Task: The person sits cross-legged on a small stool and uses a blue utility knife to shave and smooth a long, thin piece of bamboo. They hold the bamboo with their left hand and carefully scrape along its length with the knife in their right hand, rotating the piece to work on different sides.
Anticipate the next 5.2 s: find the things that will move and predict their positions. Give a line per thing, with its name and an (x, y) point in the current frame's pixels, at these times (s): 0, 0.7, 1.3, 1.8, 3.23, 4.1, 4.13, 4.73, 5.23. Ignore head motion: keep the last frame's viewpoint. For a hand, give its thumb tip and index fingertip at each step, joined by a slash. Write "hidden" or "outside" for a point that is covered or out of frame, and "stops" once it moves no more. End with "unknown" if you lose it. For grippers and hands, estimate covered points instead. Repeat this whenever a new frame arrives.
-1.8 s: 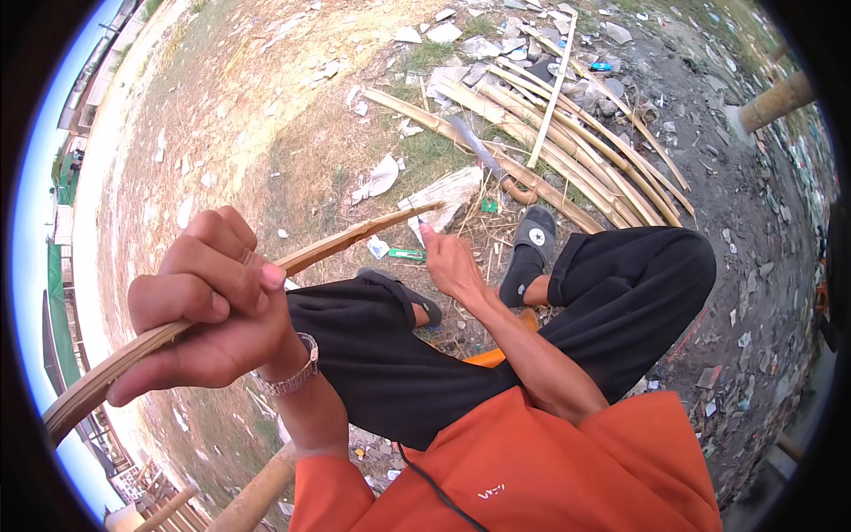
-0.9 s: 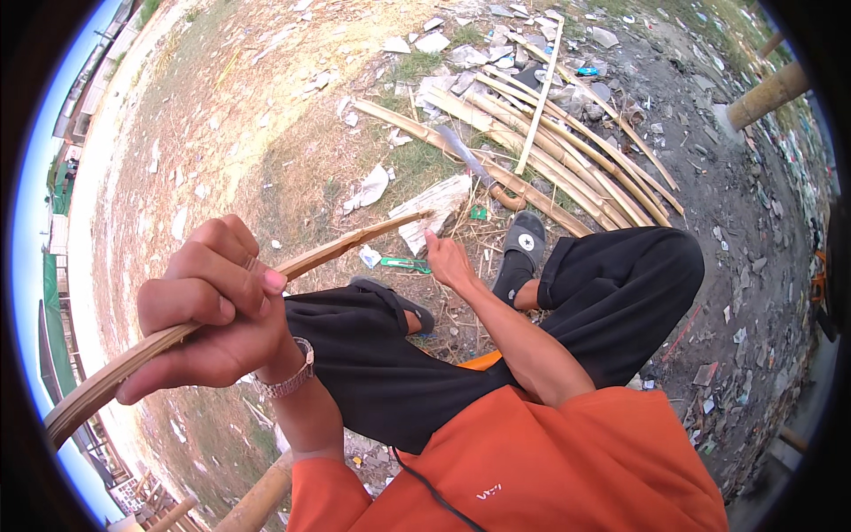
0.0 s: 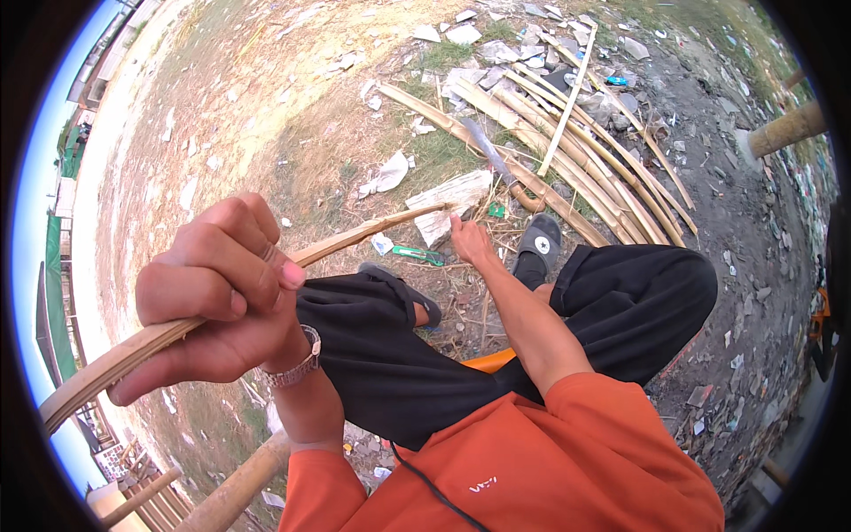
long split bamboo strip: (303, 257) (317, 261) (278, 259) (274, 238) (257, 237) stops
blue utility knife: hidden hidden hidden hidden (437, 201) (426, 198) (424, 199) (429, 201) (415, 185)
left hand: (124, 407)/(225, 314) (129, 404)/(236, 311) (111, 388)/(192, 314) (94, 349)/(167, 279) (94, 337)/(178, 255) (88, 337)/(176, 259) (89, 338)/(176, 260) (88, 333)/(178, 259) (89, 330)/(180, 255)
right hand: (456, 214)/(463, 233) (474, 229)/(483, 243) (457, 217)/(463, 238) (467, 224)/(473, 240) (438, 216)/(444, 213) (434, 211)/(441, 228) (433, 212)/(442, 229) (438, 222)/(442, 227) (428, 213)/(426, 208)

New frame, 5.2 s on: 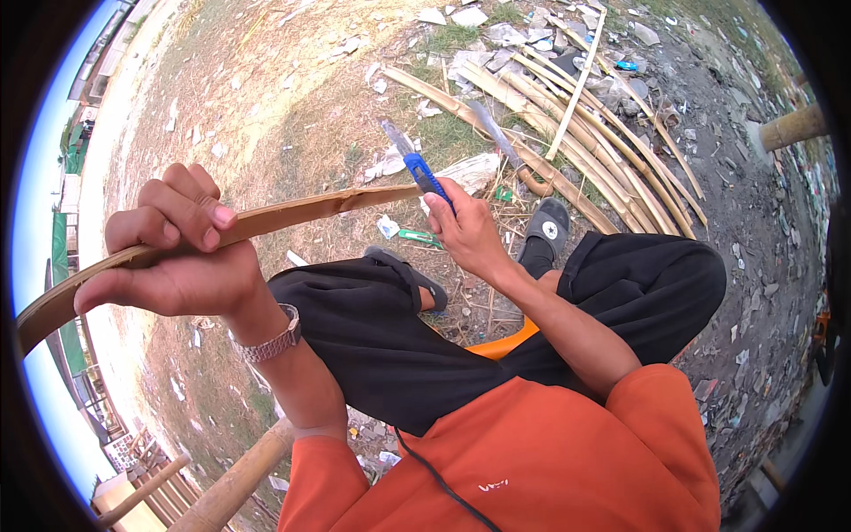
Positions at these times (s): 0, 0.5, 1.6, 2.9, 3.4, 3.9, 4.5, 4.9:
long split bamboo strip: (253, 222) (239, 224) (272, 214) (262, 209) (269, 216) (276, 214) (278, 207) (281, 207)
blue utility knife: (419, 170) (402, 186) (406, 217) (415, 209) (411, 211) (417, 207) (428, 206) (438, 211)
left hand: (87, 327)/(174, 249) (86, 320)/(168, 243) (83, 273)/(156, 224) (88, 269)/(163, 227) (85, 275)/(164, 235) (86, 278)/(165, 227) (84, 275)/(165, 220) (82, 271)/(166, 218)
right hand: (432, 199)/(430, 193) (424, 228)/(427, 207) (418, 246)/(426, 231) (423, 236)/(432, 223) (422, 236)/(433, 226) (426, 232)/(440, 225) (435, 224)/(446, 222) (438, 227)/(449, 226)

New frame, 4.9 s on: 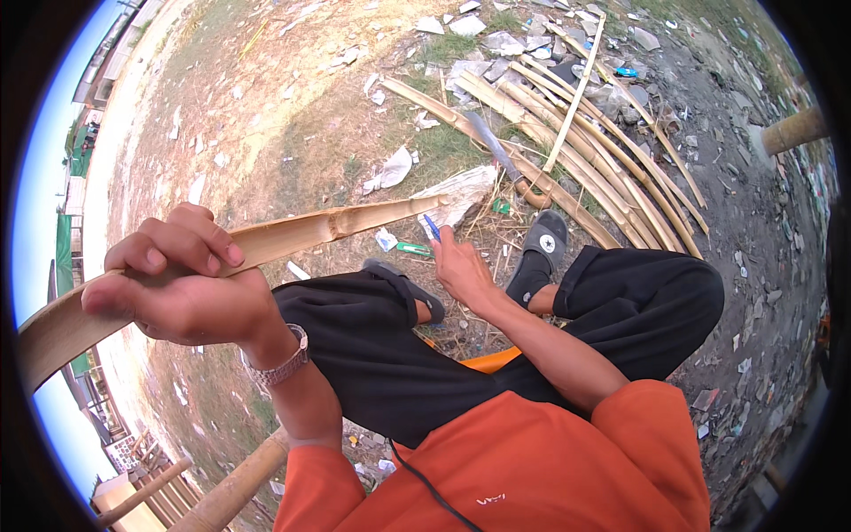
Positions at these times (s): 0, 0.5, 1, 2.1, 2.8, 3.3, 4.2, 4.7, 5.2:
long split bamboo strip: (261, 243) (261, 245) (272, 257) (272, 252) (289, 260) (273, 264) (302, 241) (260, 247) (268, 252)
blue utility knife: (431, 226) (430, 224) (441, 216) (451, 213) (462, 217) (441, 215) (419, 199) (416, 233) (426, 230)
left hand: (85, 307)/(156, 256) (83, 306)/(157, 259) (88, 317)/(164, 266) (93, 312)/(164, 261) (92, 333)/(173, 270) (96, 322)/(171, 264) (111, 335)/(168, 274) (110, 342)/(179, 279) (121, 379)/(190, 314)
right hand: (431, 243)/(443, 241) (433, 241)/(444, 238) (445, 234)/(454, 233) (453, 230)/(461, 229) (462, 225)/(471, 222) (442, 229)/(452, 228) (425, 218)/(439, 218) (423, 248)/(435, 246) (427, 251)/(438, 249)

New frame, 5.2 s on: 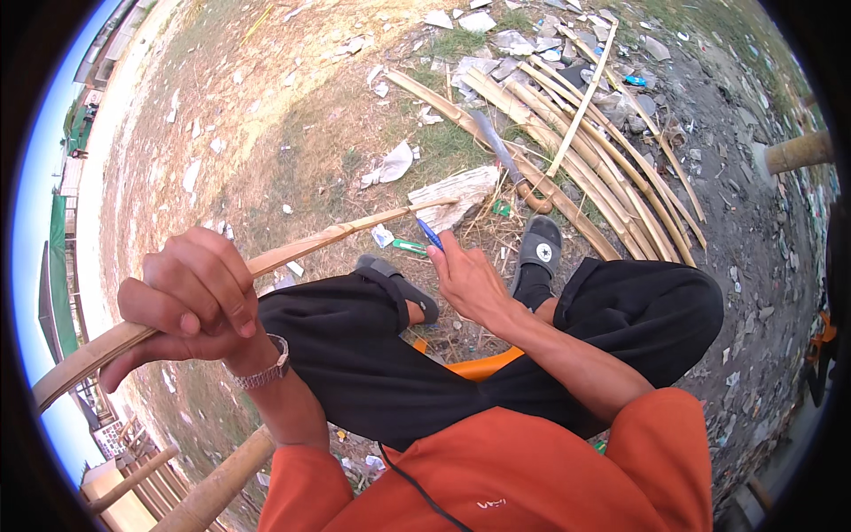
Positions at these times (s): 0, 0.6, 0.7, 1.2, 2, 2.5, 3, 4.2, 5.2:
long split bamboo strip: (266, 262) (278, 277) (286, 281) (286, 283) (291, 274) (288, 269) (309, 280) (301, 271) (270, 246)
blue utility knife: (428, 233) (419, 248) (405, 260) (411, 261) (427, 239) (438, 231) (444, 229) (474, 212) (432, 229)
left hand: (113, 398)/(183, 331) (126, 422)/(201, 347) (131, 430)/(208, 355) (130, 430)/(210, 354) (126, 419)/(206, 343) (120, 409)/(199, 334) (139, 440)/(226, 351) (125, 417)/(208, 356) (95, 349)/(172, 288)
right hand: (428, 255)/(439, 253) (421, 277)/(432, 270) (418, 282)/(431, 274) (417, 284)/(428, 275) (433, 259)/(444, 256) (439, 251)/(451, 248) (450, 246)/(461, 246) (476, 222)/(488, 219) (451, 262)/(454, 228)

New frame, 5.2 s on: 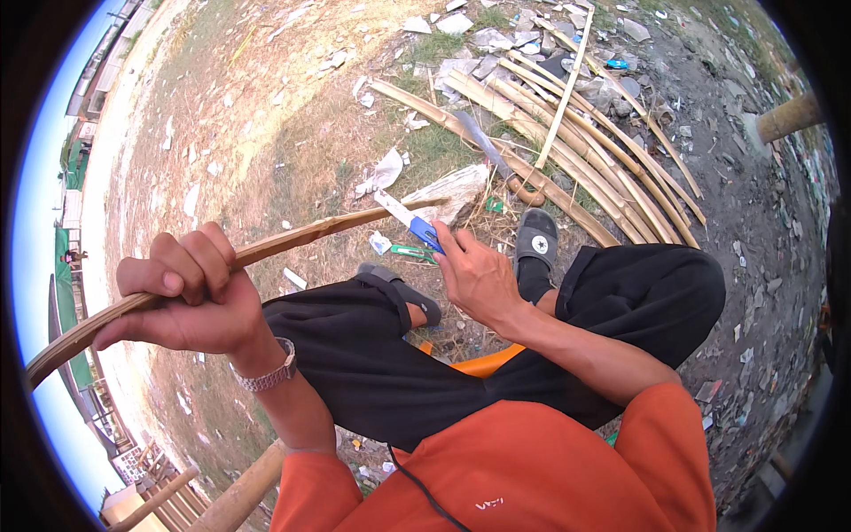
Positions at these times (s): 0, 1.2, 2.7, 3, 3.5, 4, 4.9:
long split bamboo strip: (257, 251) (267, 270) (269, 276) (266, 277) (259, 271) (259, 265) (269, 251)
blue utility knife: (420, 229) (398, 258) (427, 234) (428, 228) (443, 222) (460, 219) (445, 222)
left hand: (103, 351)/(170, 292) (122, 384)/(178, 302) (127, 384)/(187, 307) (125, 377)/(188, 305) (116, 366)/(182, 295) (116, 363)/(177, 292) (104, 364)/(161, 313)
right hand: (441, 259)/(441, 225) (406, 273)/(421, 269) (431, 247)/(444, 253) (433, 240)/(443, 245) (444, 232)/(452, 236) (459, 229)/(470, 229) (446, 235)/(454, 239)

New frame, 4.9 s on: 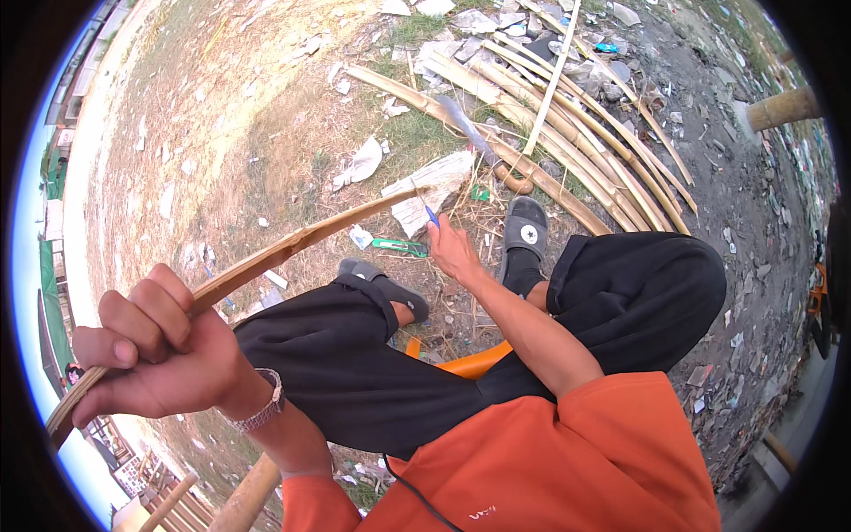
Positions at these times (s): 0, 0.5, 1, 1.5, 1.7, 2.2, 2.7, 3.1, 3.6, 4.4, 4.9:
long split bamboo strip: (239, 274) (241, 304) (244, 325) (252, 307) (251, 310) (254, 321) (261, 320) (266, 319) (271, 318) (272, 322) (270, 339)
blue utility knife: (431, 214) (433, 196) (396, 273) (381, 302) (389, 289) (382, 292) (389, 265) (390, 271) (403, 258) (397, 265) (412, 249)
left hand: (86, 423)/(130, 363) (105, 451)/(165, 395) (131, 476)/(187, 415) (127, 481)/(179, 406) (126, 482)/(180, 409) (134, 488)/(185, 409) (144, 502)/(197, 418) unknown
right hand: (433, 228)/(442, 231) (434, 210)/(448, 216) (398, 291)/(409, 285) (384, 315)/(393, 308) (388, 305)/(397, 301) (384, 311)/(397, 306) (392, 287)/(408, 284) (389, 290)/(405, 288) (399, 277)/(413, 276) (400, 276)/(412, 277) (415, 259)/(429, 265)

